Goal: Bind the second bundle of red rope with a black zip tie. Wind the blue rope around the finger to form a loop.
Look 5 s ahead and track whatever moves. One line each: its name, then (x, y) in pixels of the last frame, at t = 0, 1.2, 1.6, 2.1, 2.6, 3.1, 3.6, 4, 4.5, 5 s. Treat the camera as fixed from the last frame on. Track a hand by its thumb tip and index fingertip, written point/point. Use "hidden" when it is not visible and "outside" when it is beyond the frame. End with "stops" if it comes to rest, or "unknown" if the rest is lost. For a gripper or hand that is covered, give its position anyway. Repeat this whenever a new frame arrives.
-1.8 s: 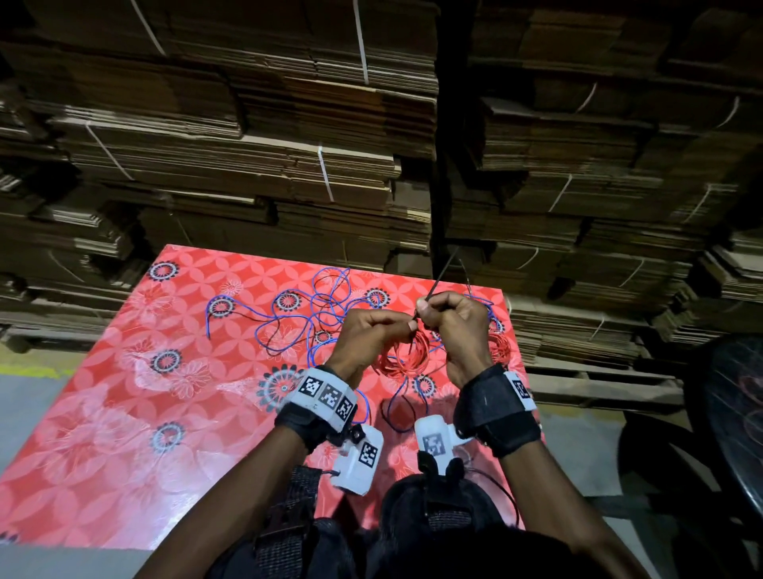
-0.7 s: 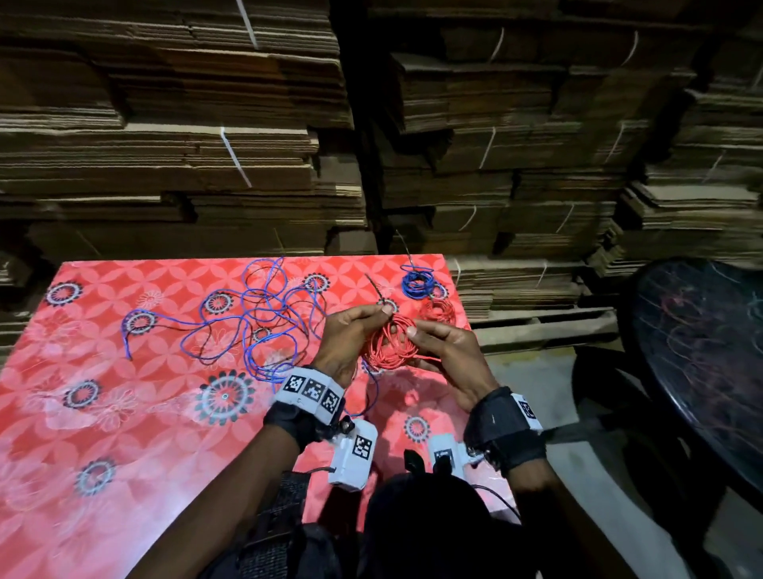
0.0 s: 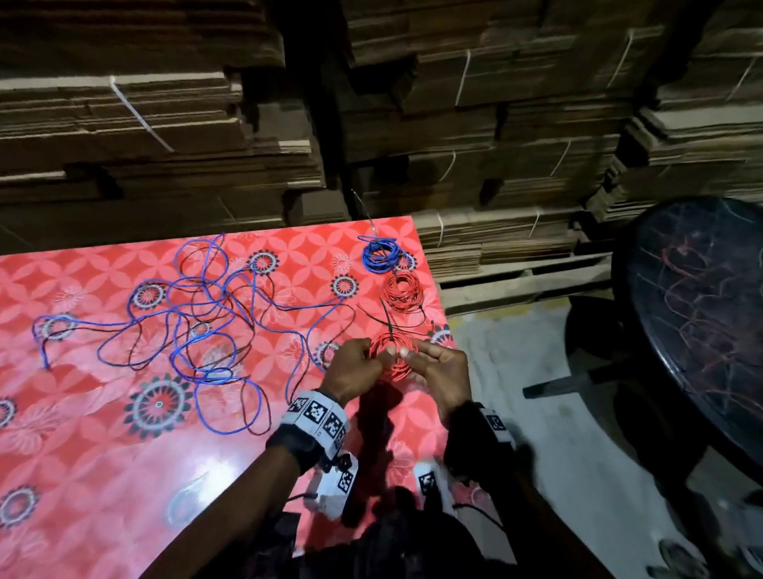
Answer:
red rope coil with black zip tie: (392, 355) (420, 360) stops
blue rope: (200, 313) (200, 313) (200, 313) (200, 313) (200, 313) (200, 313) (200, 313) (200, 313) (207, 299) (201, 296)
left hand: (399, 346)/(390, 362) (404, 343)/(402, 356) (381, 340)/(373, 338) (251, 386)/(264, 371) (151, 424)/(151, 401) (133, 398)/(160, 392) (53, 393)/(101, 406) (58, 373)/(65, 375) (62, 357)/(54, 355) (57, 360)/(51, 356)
right hand: (401, 353)/(407, 344) (432, 335)/(440, 331) (422, 328)/(423, 319) (325, 378)/(331, 363) (232, 416)/(240, 395) (187, 410)/(203, 416) (225, 368)/(222, 362) (192, 331)/(186, 325) (136, 337)/(134, 330) (105, 342)/(104, 335)

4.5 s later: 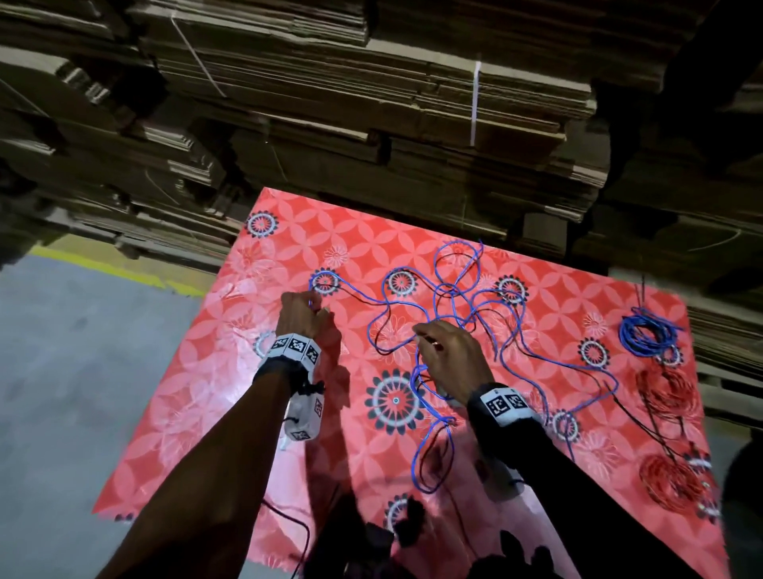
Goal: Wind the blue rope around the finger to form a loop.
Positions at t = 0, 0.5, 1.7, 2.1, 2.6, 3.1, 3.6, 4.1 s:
blue rope: (444, 304) (446, 303) (551, 348) (605, 301) (651, 350) (689, 331) (620, 373) outside
left hand: (326, 315)/(319, 309) (331, 321)/(323, 313) (571, 353)/(571, 386) (574, 358)/(542, 389) (664, 411)/(616, 442) (698, 454)/(644, 450) (751, 428)/(686, 393) (650, 387)/(614, 435)
right hand: (421, 340)/(414, 329) (400, 336)/(396, 326) (751, 397)/(718, 411) outside outside (751, 434)/(711, 444) (696, 481)/(685, 510) outside

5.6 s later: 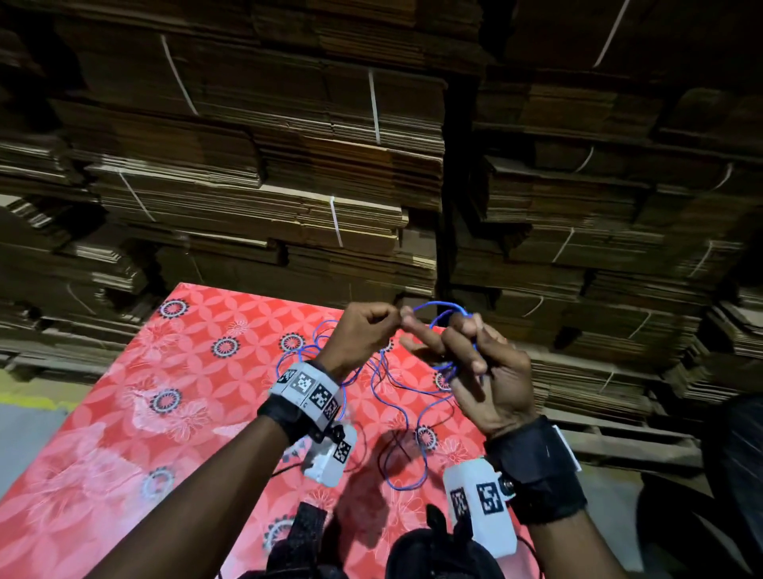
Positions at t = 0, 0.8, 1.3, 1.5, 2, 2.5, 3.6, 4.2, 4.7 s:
blue rope: (446, 325) (491, 328) (442, 369) (440, 364) (520, 303) (469, 342) (494, 341) (442, 376) (506, 312)
left hand: (408, 309)/(400, 334) (427, 352)/(415, 354) (416, 306)/(407, 305) (416, 302)/(409, 306) (413, 398)/(410, 418) (396, 324)/(394, 333) (451, 405)/(432, 415) (422, 347)/(400, 338) (390, 349)/(374, 381)
right hand: (461, 316)/(454, 330) (467, 323)/(460, 339) (436, 350)/(431, 374) (436, 345)/(433, 369) (550, 277)/(536, 282) (444, 343)/(446, 366) (478, 329)/(454, 312) (426, 378)/(424, 409) (540, 300)/(539, 302)

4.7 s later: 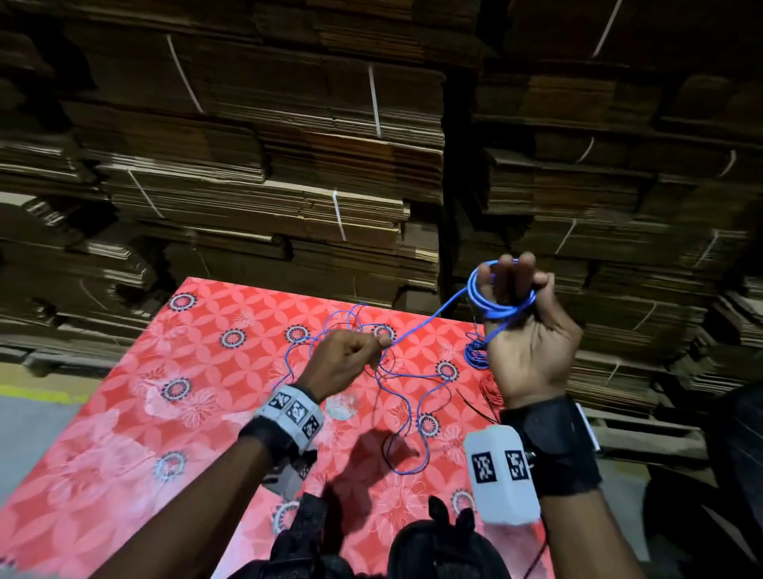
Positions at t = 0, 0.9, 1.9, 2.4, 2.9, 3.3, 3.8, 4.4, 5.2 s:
blue rope: (501, 294) (431, 358) (452, 290) (432, 337) (455, 306) (475, 313) (460, 356) (450, 310) (460, 267)
left hand: (390, 333)/(375, 364) (398, 321)/(380, 321) (411, 352)/(411, 364) (392, 328)/(366, 336) (381, 316)/(382, 340) (436, 382)/(425, 399) (401, 353)/(393, 351) (379, 332)/(370, 347) (334, 300)/(340, 296)
right hand: (532, 280)/(530, 280) (418, 350)/(413, 389) (424, 289)/(408, 293) (413, 340)/(415, 364) (487, 284)/(473, 299) (473, 284)/(444, 283) (423, 373)/(442, 377) (450, 299)/(451, 319) (479, 243)/(471, 256)

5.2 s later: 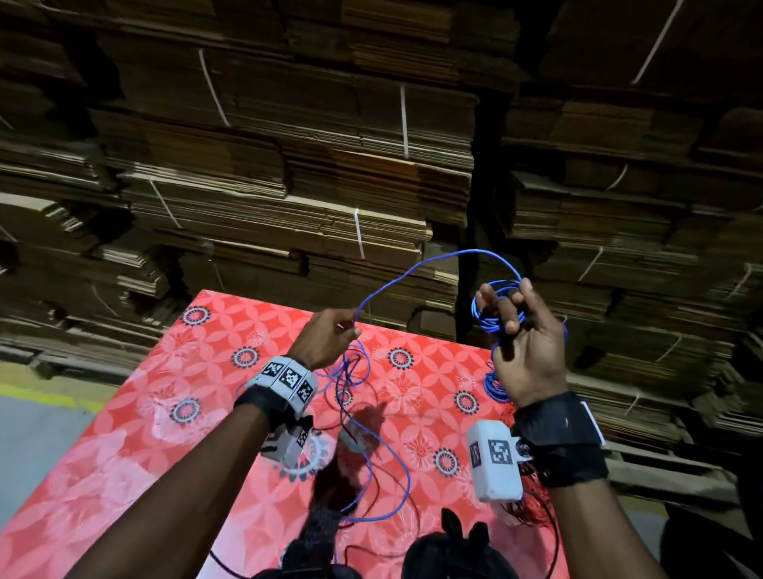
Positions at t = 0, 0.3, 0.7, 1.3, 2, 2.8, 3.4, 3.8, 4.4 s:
blue rope: (498, 306) (476, 311) (449, 308) (432, 349) (445, 327) (520, 281) (438, 352) (478, 337) (459, 367)
left hand: (358, 329)/(363, 325) (397, 303)/(393, 322) (406, 341)/(393, 357) (375, 357)/(368, 359) (375, 334)/(368, 341) (331, 386)/(333, 380) (410, 316)/(434, 287) (417, 361)/(420, 377) (431, 396)/(434, 396)
right hand: (525, 284)/(518, 299) (496, 290)/(490, 305) (479, 285)/(466, 298) (389, 353)/(415, 365) (462, 304)/(462, 333) (559, 254)/(549, 275) (456, 326)/(453, 350) (504, 309)/(496, 313) (438, 359)/(429, 367)

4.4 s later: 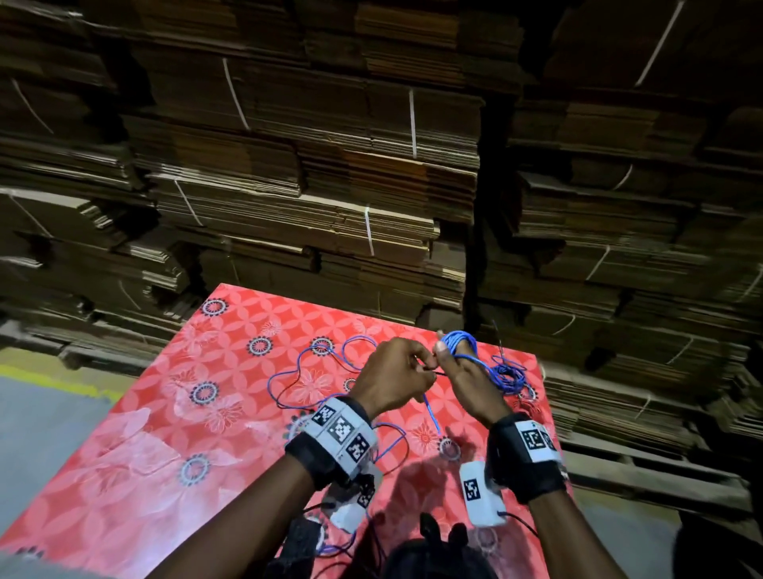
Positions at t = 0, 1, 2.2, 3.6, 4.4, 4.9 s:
blue rope: (458, 349) (409, 399) (425, 387) (407, 380) (443, 431) (470, 450)
left hand: (431, 374)/(433, 374) (432, 370)/(451, 341) (414, 360)/(430, 363) (398, 358)/(413, 351) (438, 405)/(450, 401) (464, 424)/(473, 423)
right hand: (438, 341)/(430, 349) (402, 415)/(403, 422) (426, 366)/(424, 379) (419, 375)/(413, 381) (480, 428)/(467, 456) (543, 477)/(534, 478)

